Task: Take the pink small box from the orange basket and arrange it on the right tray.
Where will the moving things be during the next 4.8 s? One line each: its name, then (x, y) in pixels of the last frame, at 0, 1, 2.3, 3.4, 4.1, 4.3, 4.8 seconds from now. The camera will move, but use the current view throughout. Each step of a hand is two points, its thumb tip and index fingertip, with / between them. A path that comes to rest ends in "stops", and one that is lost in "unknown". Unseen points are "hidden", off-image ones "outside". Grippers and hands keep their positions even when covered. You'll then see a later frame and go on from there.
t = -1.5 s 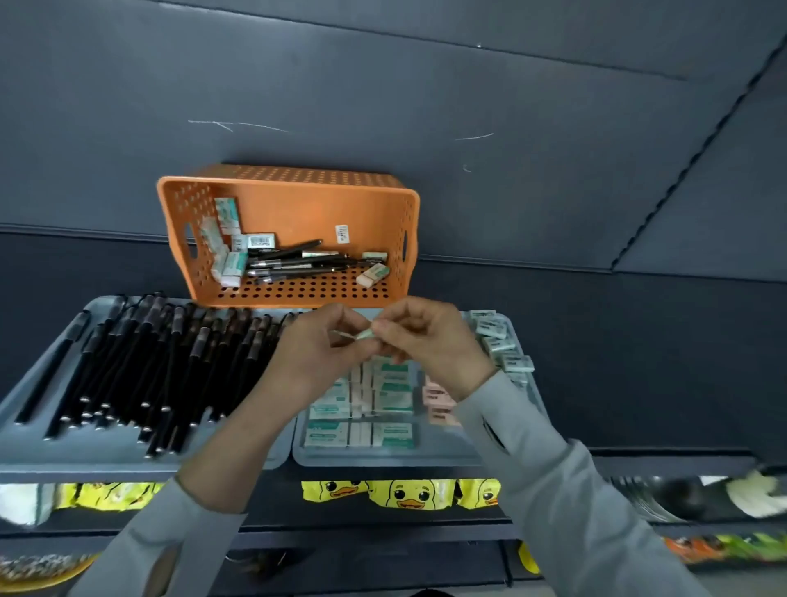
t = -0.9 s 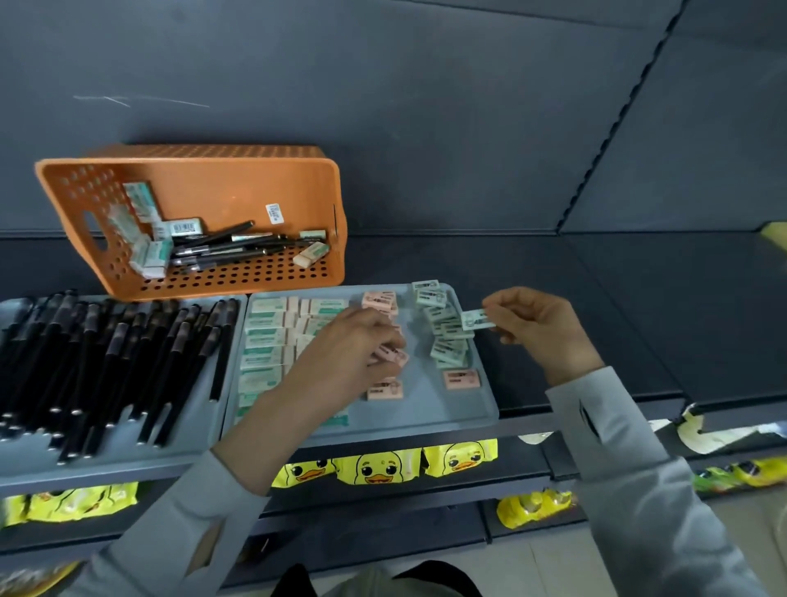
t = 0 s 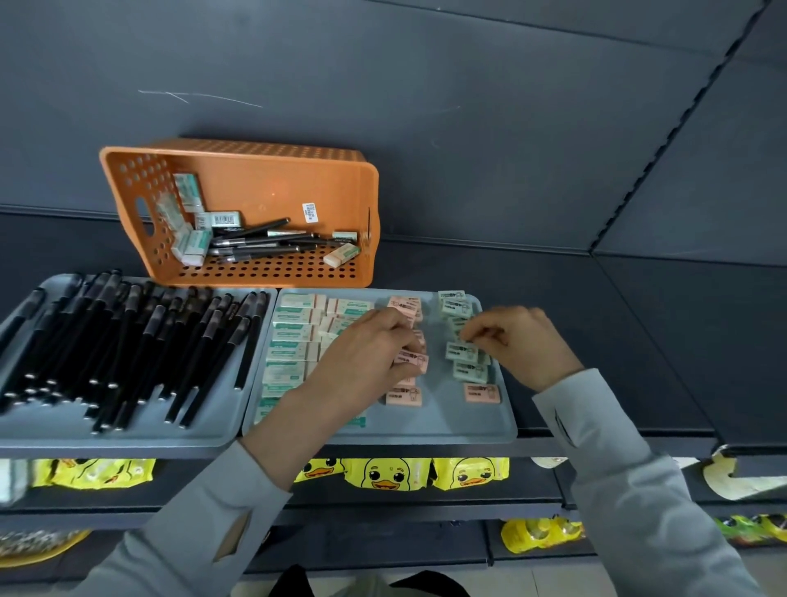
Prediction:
small pink eraser box: (482, 393) (443, 386) (403, 397) stops
green and white eraser box: (341, 255) (341, 255) (314, 240) (347, 254) (340, 306) (345, 314) hidden
small green eraser: (344, 235) (344, 235) hidden (332, 232) (271, 270) (282, 276) (424, 300)
left hand: (423, 366)/(422, 342) (391, 351)/(398, 328) (265, 266)/(281, 232) (328, 233)/(325, 226) (260, 278)/(265, 266) (271, 286)/(275, 271) (369, 306)/(381, 265)
right hand: (477, 340)/(462, 340) (448, 397)/(457, 387) (319, 244)/(329, 233) (359, 262)/(353, 246) (343, 297)/(325, 288) (333, 278)/(319, 277) (431, 316)/(425, 282)

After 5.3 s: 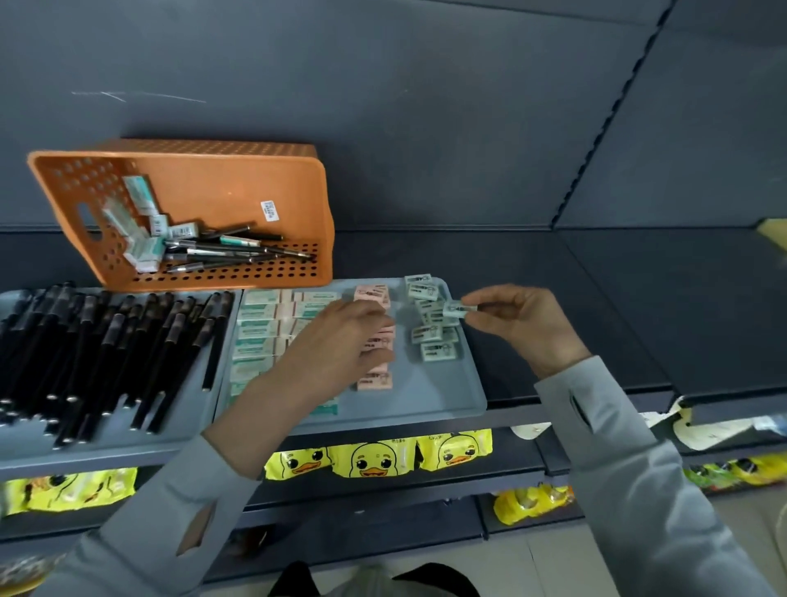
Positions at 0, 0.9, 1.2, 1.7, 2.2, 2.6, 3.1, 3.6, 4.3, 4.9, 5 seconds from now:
small green eraser: (457, 309) (418, 290) hidden hidden hidden hidden hidden hidden hidden hidden hidden
black pen: hidden hidden hidden hidden hidden (211, 254) (186, 239) (88, 318) hidden hidden hidden
pair of black pens: hidden hidden hidden hidden (205, 248) (221, 243) (212, 199) (197, 305) hidden hidden hidden
black pen: hidden hidden hidden hidden hidden hidden hidden hidden hidden (257, 231) (255, 208)
left hand: (394, 350)/(394, 315) (383, 346)/(389, 310) (210, 300)/(209, 269) (163, 266)/(115, 213) (171, 272)/(176, 242) (188, 261)/(186, 246) (154, 212)/(158, 223) (75, 265)/(78, 276) (137, 270)/(147, 253) (180, 249)/(198, 234) (183, 225)/(186, 213)
right hand: (467, 317)/(465, 303) (441, 290)/(420, 283) (310, 265)/(276, 253) (194, 204)/(113, 165) (208, 255)/(235, 251) (252, 239)/(251, 240) (239, 228)/(250, 237) (192, 327)/(191, 308) (264, 240)/(247, 224) (271, 232)/(274, 235) (262, 214)/(263, 221)

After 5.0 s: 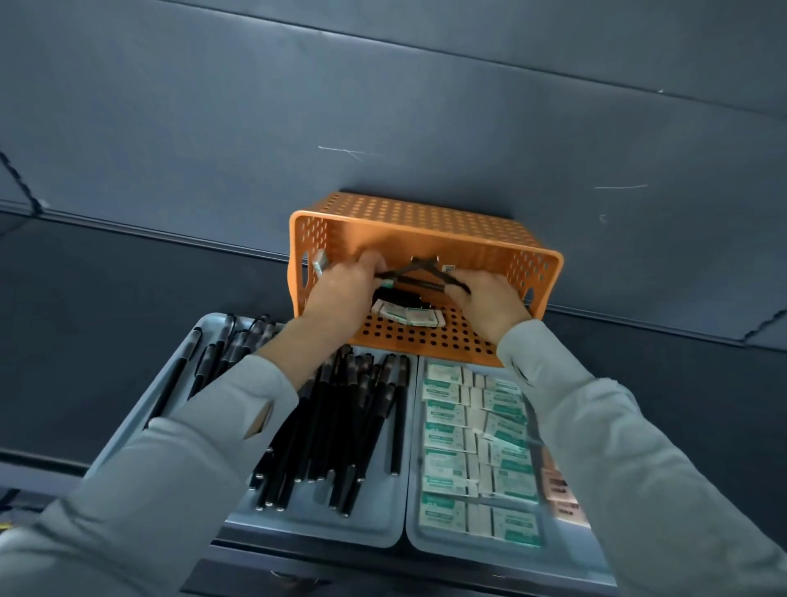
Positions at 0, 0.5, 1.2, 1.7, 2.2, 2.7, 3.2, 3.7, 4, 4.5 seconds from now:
black pen: (409, 281) (375, 270) (306, 360) hidden hidden hidden hidden hidden hidden hidden
black pen: (443, 275) (477, 278) (371, 397) hidden hidden hidden hidden hidden hidden hidden
bunch of black pens: hidden (391, 303) (391, 303) (391, 303) (384, 295) (401, 285) (396, 301) (343, 428) (342, 424) hidden
handful of green and white erasers: (400, 310) (400, 310) (400, 310) (400, 310) (400, 310) (400, 310) (400, 310) (400, 310) (400, 310) (337, 316)
left hand: (375, 280)/(378, 268) (364, 277)/(374, 263) (334, 355)/(308, 351) (329, 364)/(325, 336) (355, 325)/(359, 319) (342, 331)/(355, 322) (403, 290)/(409, 295) (303, 365)/(275, 361) (297, 392)/(296, 368) (333, 318)/(338, 323)
right hand: (451, 283)/(444, 287) (456, 285)/(456, 292) (385, 398)/(366, 390) (424, 302)/(406, 287) (405, 300)/(410, 296) (424, 300)/(427, 296) (412, 320)/(422, 344) (350, 421)/(388, 460) (358, 416)/(364, 400) (387, 324)/(393, 312)

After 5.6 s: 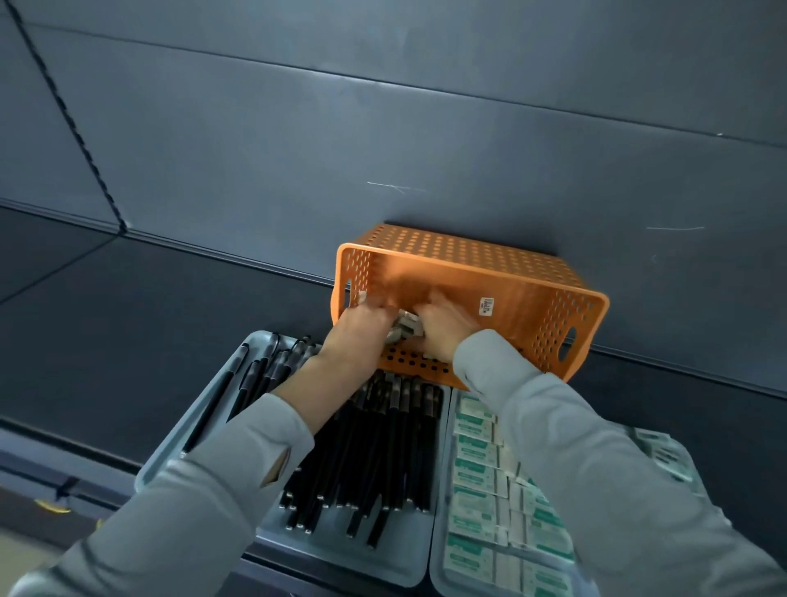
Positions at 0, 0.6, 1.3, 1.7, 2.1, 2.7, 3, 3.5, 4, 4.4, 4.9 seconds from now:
handful of green and white erasers: (405, 325) (434, 333) (433, 329) (406, 333) (410, 343) (380, 338) (367, 346) (401, 375) (412, 408) (410, 412) (417, 397)
green and white eraser box: hidden hidden hidden hidden hidden hidden hidden (559, 427) (479, 432) (480, 419) (483, 425)
green and white eraser box: hidden hidden hidden hidden hidden (410, 331) (395, 340) (438, 364) (446, 395) (448, 402) (516, 387)
green and white eraser box: hidden hidden hidden hidden hidden hidden hidden hidden hidden (422, 389) (441, 374)
left hand: (374, 331)/(391, 311) (385, 330)/(410, 287) (406, 322)/(411, 299) (418, 301)/(425, 315) (394, 308)/(432, 314) (379, 311)/(394, 308) (366, 313)/(387, 316) (402, 347)/(429, 339) (415, 377)/(441, 371) (413, 380)/(434, 377) (430, 364)/(441, 360)
right hand: (408, 341)/(409, 308) (447, 346)/(452, 321) (446, 344)/(442, 319) (462, 309)/(456, 291) (404, 333)/(397, 316) (397, 329)/(401, 330) (417, 331)/(423, 304) (566, 448)/(565, 402) (505, 429)/(471, 418) (482, 423)/(466, 402) (530, 383)/(529, 375)

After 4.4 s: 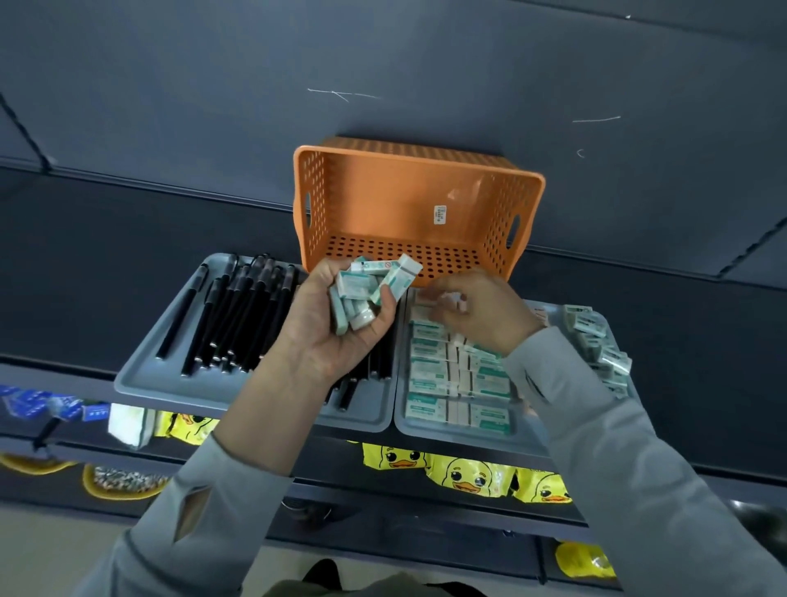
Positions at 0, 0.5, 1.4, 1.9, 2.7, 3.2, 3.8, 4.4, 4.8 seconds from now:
handful of green and white erasers: (365, 291) (371, 277) (395, 299) (365, 298) (382, 278) (412, 292) (428, 318) (432, 309) (429, 298)
green and white eraser box: (398, 278) (458, 263) hidden hidden hidden hidden hidden hidden hidden
green and white eraser box: (374, 266) (390, 251) (424, 283) (437, 347) (433, 354) hidden hidden hidden hidden
green and white eraser box: hidden hidden hidden hidden (482, 303) (490, 368) (492, 373) hidden hidden
green and white eraser box: hidden hidden hidden hidden (375, 259) (427, 275) (505, 301) (480, 317) (482, 321)
left hand: (365, 260)/(385, 259) (379, 245)/(390, 243) (419, 277)/(420, 270) (374, 275)/(384, 268) (390, 257)/(390, 260) (425, 283)/(423, 285) (446, 272)/(436, 286) (441, 290)/(451, 298) (440, 284)/(450, 277)
right hand: (433, 305)/(418, 290) (469, 258)/(468, 251) (441, 284)/(434, 276) (433, 361)/(417, 335) (496, 309)/(489, 296) (486, 379)/(487, 357) (515, 291)/(512, 285) (486, 320)/(486, 322) (445, 312)/(451, 294)

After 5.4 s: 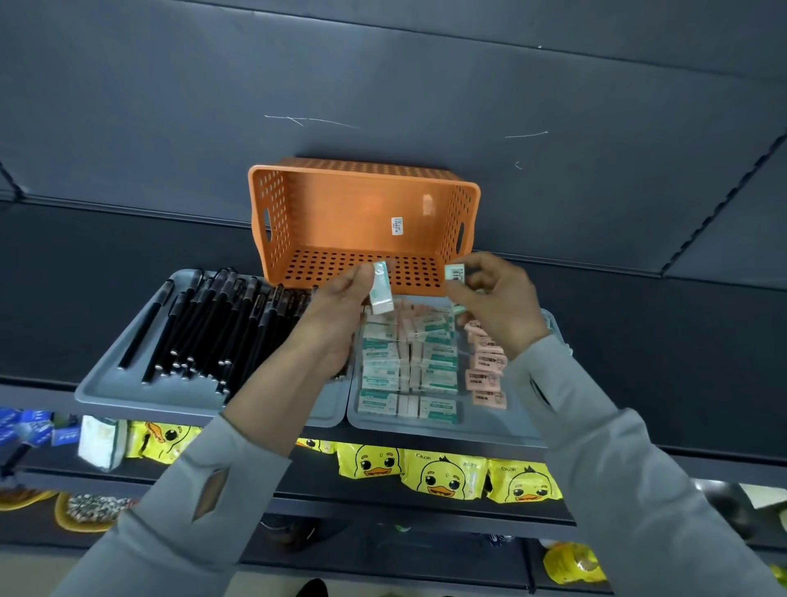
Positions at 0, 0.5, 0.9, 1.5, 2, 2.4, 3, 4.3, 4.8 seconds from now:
green and white eraser box: (380, 287) (387, 325) stops
small green eraser: (455, 273) (469, 290) (462, 287) (462, 289) (495, 296) (499, 295) (517, 306) (563, 388) (558, 423)
small green eraser: hidden (478, 315) (481, 317) (552, 300) (584, 320) (590, 316) (550, 314) (554, 327) (554, 327)
left hand: (370, 267)/(395, 268) (375, 309)/(360, 300) (465, 291)/(464, 284) (460, 295)/(456, 277) (494, 305)/(495, 281) (505, 309)/(497, 279) (528, 328)/(513, 291) (457, 384)/(456, 359) (526, 445)/(514, 432)
right hand: (443, 285)/(448, 266) (472, 299)/(461, 281) (471, 299)/(466, 290) (560, 297)/(533, 290) (582, 333)/(575, 304) (591, 319)/(590, 303) (554, 307)/(552, 307) (579, 394)/(588, 387) (561, 430)/(549, 412)

